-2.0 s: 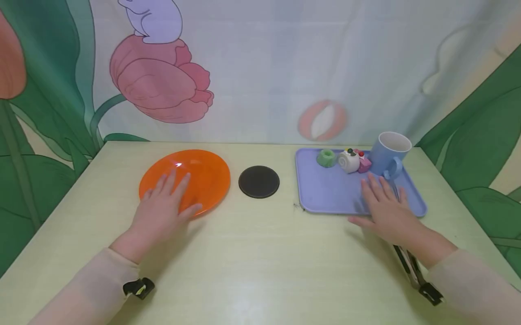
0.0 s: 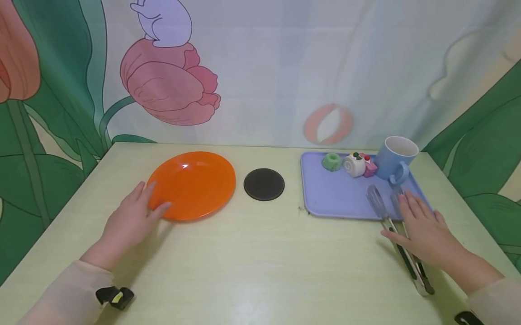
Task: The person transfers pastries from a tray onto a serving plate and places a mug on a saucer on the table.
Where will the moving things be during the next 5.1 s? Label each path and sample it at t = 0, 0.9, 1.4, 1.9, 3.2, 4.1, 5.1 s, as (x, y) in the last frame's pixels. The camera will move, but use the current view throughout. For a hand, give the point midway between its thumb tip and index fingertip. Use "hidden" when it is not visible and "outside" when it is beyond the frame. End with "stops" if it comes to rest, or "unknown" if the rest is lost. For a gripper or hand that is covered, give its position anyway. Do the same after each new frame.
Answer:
metal serving tongs: (399, 238) (399, 238) (399, 238) (402, 237) (404, 220) (409, 219) (396, 213)
left hand: (171, 190) (156, 189) (154, 193) (164, 199) stops
right hand: (381, 208) (385, 215) (390, 220) (390, 222) (388, 223) (383, 217) (374, 205)

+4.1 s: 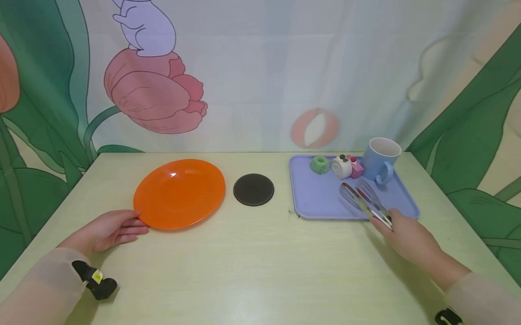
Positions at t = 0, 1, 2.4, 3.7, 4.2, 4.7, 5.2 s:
metal serving tongs: (380, 216) (370, 209) (361, 202) (355, 195) (354, 194) (350, 193) (349, 192)
right hand: (371, 216) (362, 205) (353, 196) (347, 194) (346, 194) (344, 192) (344, 190)

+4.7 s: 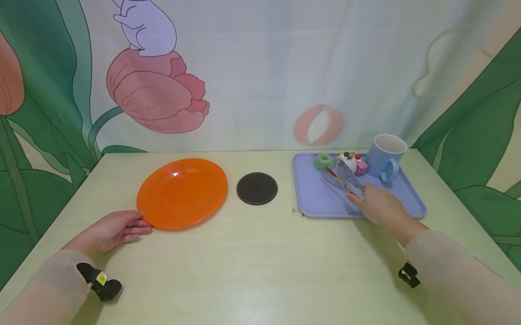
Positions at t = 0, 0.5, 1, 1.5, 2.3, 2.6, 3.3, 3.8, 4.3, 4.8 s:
metal serving tongs: (355, 191) (354, 190) (353, 189) (350, 187) (348, 185) (347, 184) (345, 182) stops
right hand: (349, 190) (348, 189) (346, 189) (344, 187) (342, 188) (342, 186) (341, 182) stops

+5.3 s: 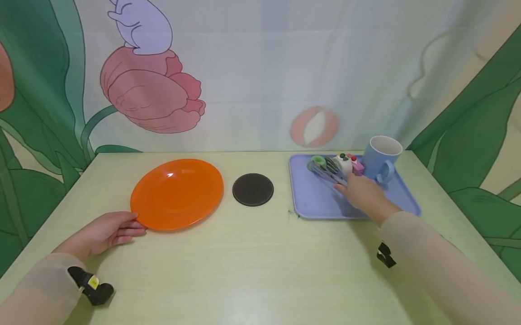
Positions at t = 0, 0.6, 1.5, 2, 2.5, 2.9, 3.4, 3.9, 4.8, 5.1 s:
metal serving tongs: (342, 182) (345, 182) (341, 183) (341, 183) (340, 184) (339, 184) (336, 184) (334, 186) (325, 187) (321, 187)
green round pastry: (317, 163) (319, 162) (315, 164) (314, 164) (312, 164) (310, 164) (306, 164) (302, 165) (292, 168) (288, 169)
right hand: (336, 184) (339, 183) (335, 185) (335, 185) (334, 186) (332, 186) (329, 186) (327, 188) (319, 190) (316, 191)

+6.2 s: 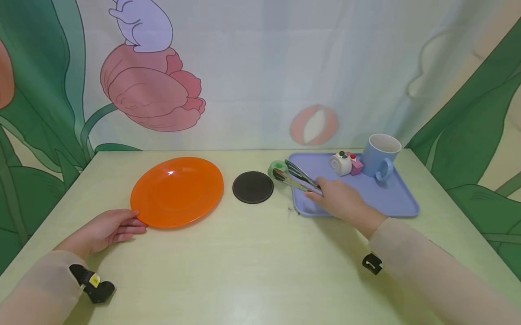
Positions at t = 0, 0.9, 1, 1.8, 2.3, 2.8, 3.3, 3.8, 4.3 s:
metal serving tongs: (313, 187) (305, 187) (304, 187) (296, 186) (291, 185) (285, 185) (278, 185) (274, 186) (269, 187)
green round pastry: (278, 169) (269, 170) (267, 171) (260, 171) (255, 170) (247, 168) (240, 170) (237, 171) (232, 173)
right hand: (307, 192) (300, 192) (299, 192) (293, 190) (288, 189) (282, 189) (276, 188) (273, 189) (268, 189)

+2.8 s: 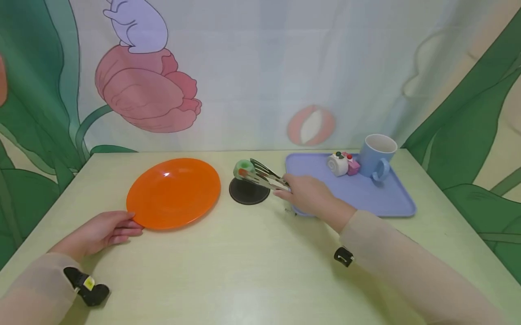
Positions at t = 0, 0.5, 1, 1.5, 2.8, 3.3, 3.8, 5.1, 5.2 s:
metal serving tongs: (282, 185) (274, 186) (270, 186) (266, 187) (256, 186) (251, 186) (245, 186) (229, 189) (228, 189)
green round pastry: (243, 169) (237, 170) (233, 172) (228, 174) (218, 174) (213, 173) (207, 174) (191, 181) (190, 181)
right hand: (279, 190) (272, 189) (269, 189) (265, 189) (254, 187) (250, 189) (246, 190) (231, 191) (230, 192)

